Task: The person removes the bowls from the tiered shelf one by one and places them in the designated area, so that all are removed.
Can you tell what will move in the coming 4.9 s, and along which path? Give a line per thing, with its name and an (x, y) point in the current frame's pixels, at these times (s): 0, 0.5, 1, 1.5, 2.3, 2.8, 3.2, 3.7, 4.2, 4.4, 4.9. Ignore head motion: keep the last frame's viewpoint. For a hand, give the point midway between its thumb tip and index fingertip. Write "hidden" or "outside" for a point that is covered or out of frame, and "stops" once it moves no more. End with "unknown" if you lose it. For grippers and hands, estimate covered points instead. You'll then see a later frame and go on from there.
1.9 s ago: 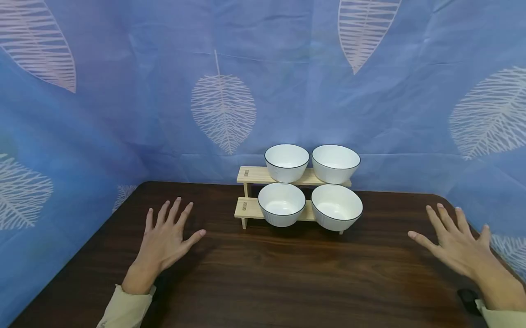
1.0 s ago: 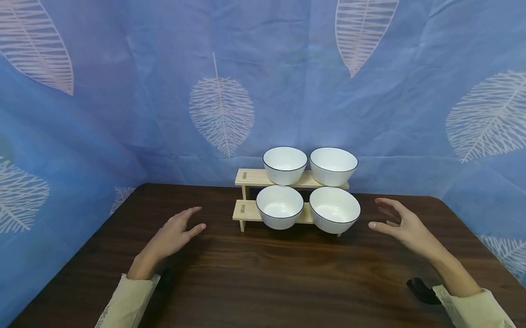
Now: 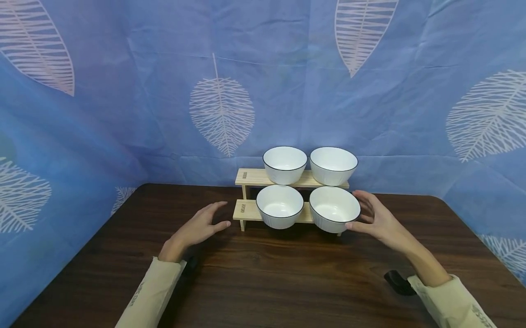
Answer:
white bowl with dark rim: (334, 209) (334, 209) (334, 209) (334, 208) (334, 209) (335, 217) (333, 225) (325, 236) (313, 247) (307, 250) (290, 255)
left hand: (234, 211) (241, 210) (248, 210) (251, 207) stops
right hand: (357, 206) (352, 204) (351, 204) (348, 203) (347, 207) (348, 214) (346, 222) (338, 233) (327, 241) (321, 244) (304, 249)

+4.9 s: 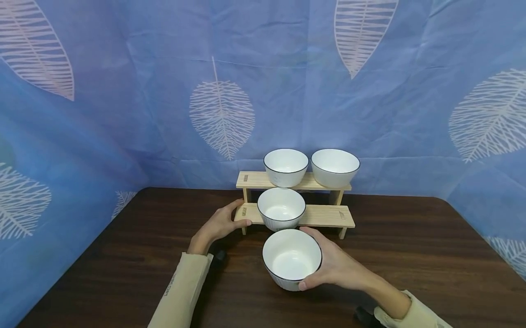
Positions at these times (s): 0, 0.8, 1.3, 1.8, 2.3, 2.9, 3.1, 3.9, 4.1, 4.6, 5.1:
white bowl with dark rim: (292, 259) (271, 267) (258, 265) (251, 260) stops
right hand: (306, 252) (285, 258) (272, 256) (276, 254) (314, 230) (322, 215) (318, 214) (305, 214) (302, 214) (295, 206) (293, 206)

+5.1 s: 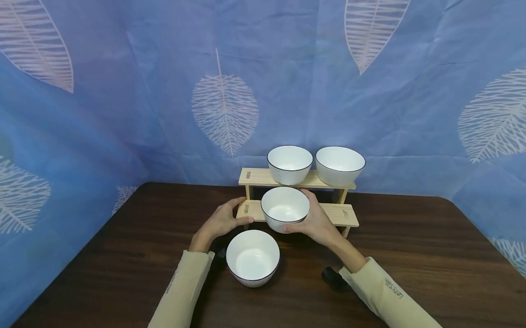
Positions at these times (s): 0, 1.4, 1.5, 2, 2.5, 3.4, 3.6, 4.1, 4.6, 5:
white bowl with dark rim: (285, 210) (312, 219) (314, 220) (317, 227) (320, 237) (316, 253) (314, 259) (307, 260) stops
right hand: (297, 205) (325, 216) (327, 217) (329, 224) (333, 234) (329, 248) (328, 253) (321, 258) (330, 239) (341, 212)

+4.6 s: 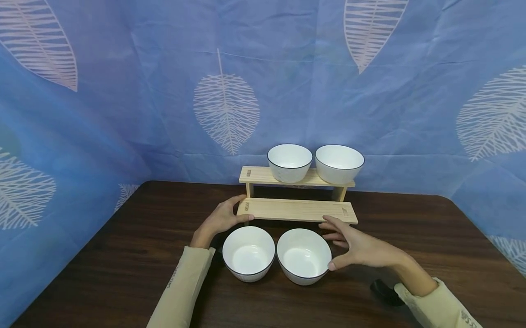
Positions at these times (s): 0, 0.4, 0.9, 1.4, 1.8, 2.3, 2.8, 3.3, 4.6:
white bowl with dark rim: (339, 164) (339, 164) (339, 164) (339, 164) (339, 164) (339, 166) (339, 165) (339, 165) (354, 169)
right hand: (330, 236) (340, 209) (369, 175) (369, 168) (364, 163) (357, 162) (355, 158) (355, 159) (370, 164)

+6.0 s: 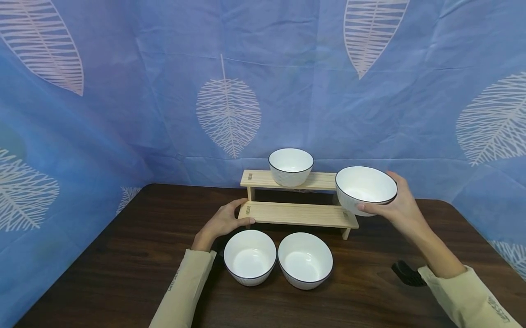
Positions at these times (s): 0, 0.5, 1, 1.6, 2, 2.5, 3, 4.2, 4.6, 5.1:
white bowl with dark rim: (365, 190) (363, 197) (363, 206) (363, 216) (360, 227) (359, 238) (359, 248) (355, 259) stops
right hand: (381, 186) (380, 192) (381, 203) (382, 213) (380, 223) (381, 232) (380, 239) (382, 230) (372, 202) (361, 180)

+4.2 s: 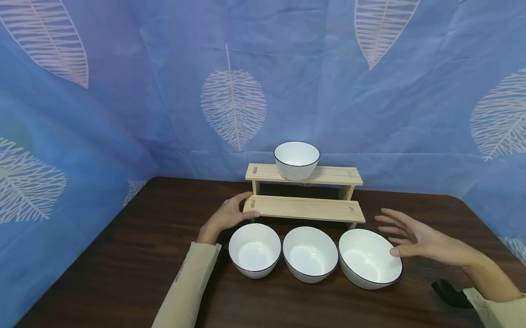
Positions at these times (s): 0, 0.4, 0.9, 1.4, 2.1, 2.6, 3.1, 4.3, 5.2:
white bowl with dark rim: (297, 160) (297, 160) (297, 160) (297, 160) (297, 160) (297, 160) (297, 161) (297, 162) (315, 148)
right hand: (389, 227) (380, 197) (369, 175) (358, 166) (343, 161) (330, 160) (321, 155) (311, 155) (328, 142)

